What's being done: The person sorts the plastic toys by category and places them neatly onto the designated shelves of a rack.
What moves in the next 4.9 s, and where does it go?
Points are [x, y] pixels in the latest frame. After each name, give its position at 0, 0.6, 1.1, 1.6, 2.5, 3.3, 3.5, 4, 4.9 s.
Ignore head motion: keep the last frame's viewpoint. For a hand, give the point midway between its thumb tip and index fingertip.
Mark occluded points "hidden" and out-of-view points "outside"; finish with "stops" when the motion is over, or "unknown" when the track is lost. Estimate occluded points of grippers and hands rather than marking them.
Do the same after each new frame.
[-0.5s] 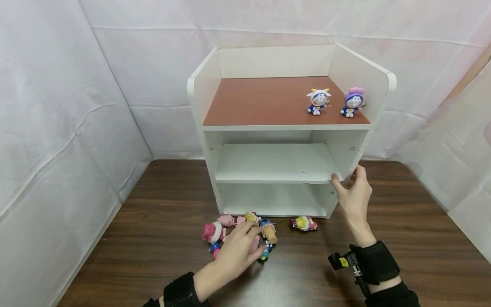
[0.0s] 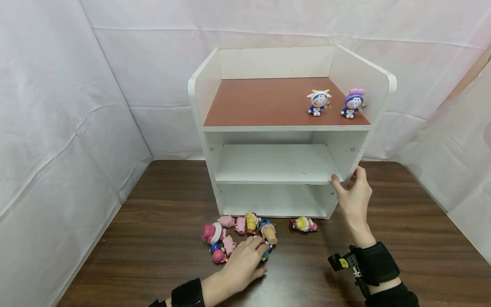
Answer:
Doraemon figure with teal hat: [265, 253] [269, 249] [268, 255] [265, 253] [281, 263] hidden hidden hidden [278, 257]
left hand: [267, 261] [264, 261] [266, 260] [267, 253] [277, 260] [290, 268] [291, 268] [287, 266] [282, 257]

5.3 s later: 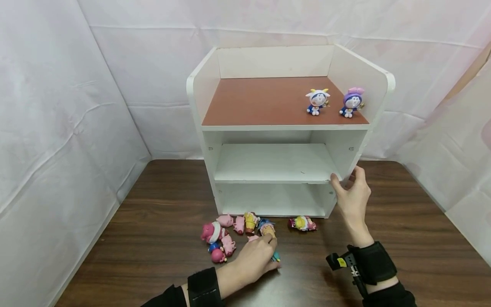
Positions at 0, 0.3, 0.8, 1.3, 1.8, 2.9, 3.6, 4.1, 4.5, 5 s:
Doraemon figure with teal hat: [276, 257] [275, 257] [276, 261] [272, 251] [271, 227] [274, 127] [276, 101] stops
left hand: [278, 258] [279, 258] [277, 264] [276, 254] [277, 228] [279, 124] [281, 95] [281, 94] [280, 93] [277, 84]

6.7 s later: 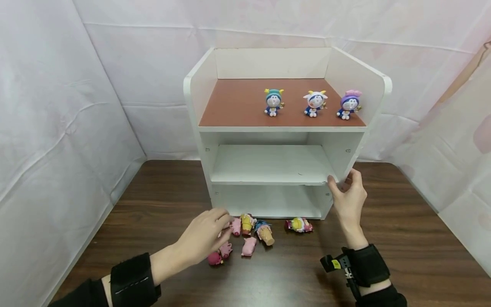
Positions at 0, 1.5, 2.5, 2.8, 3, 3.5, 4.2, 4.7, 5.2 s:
Doraemon figure with pink hat: [215, 258] [216, 258] [213, 256] [213, 256] [213, 255] [216, 252] [222, 229] [223, 181] [226, 131]
left hand: [231, 229] [212, 262] [212, 255] [213, 257] [213, 259] [215, 258] [223, 229] [225, 181] [228, 127]

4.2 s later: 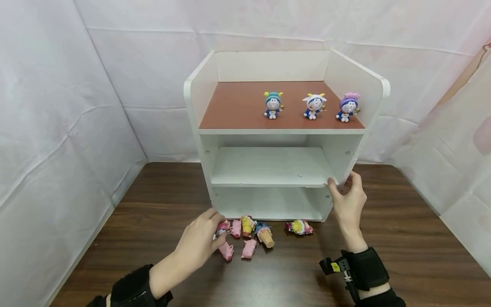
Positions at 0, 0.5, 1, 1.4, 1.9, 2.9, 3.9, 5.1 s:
Doraemon figure with pink hat: [222, 231] [223, 184] [226, 134] [227, 109] [230, 103] [226, 105] stops
left hand: [223, 231] [225, 183] [228, 130] [225, 107] [224, 103] [224, 98] [235, 188] [229, 253]

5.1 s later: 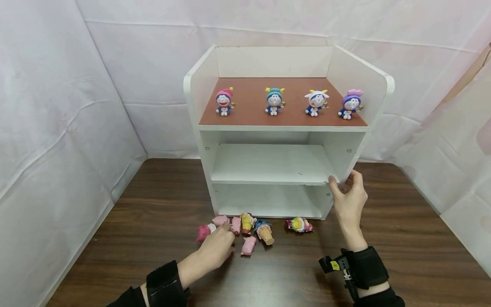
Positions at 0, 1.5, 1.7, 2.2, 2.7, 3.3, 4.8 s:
small pink pig toy: hidden [222, 256] [223, 257] [228, 241] [230, 212] [231, 179] hidden
left hand: [229, 250] [219, 262] [219, 260] [225, 243] [230, 214] [230, 179] [229, 163]

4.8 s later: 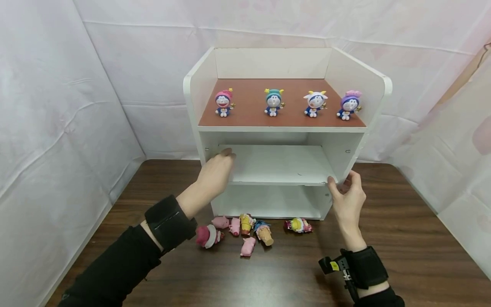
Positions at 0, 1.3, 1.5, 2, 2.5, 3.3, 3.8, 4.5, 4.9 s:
small pink pig toy: [248, 246] [248, 246] [248, 246] [250, 246] [254, 247] [256, 250] [255, 253] [253, 250] [258, 251]
left hand: [229, 163] [245, 226] [246, 236] [247, 247] [251, 252] [253, 249] [252, 250] [253, 249] [258, 252]

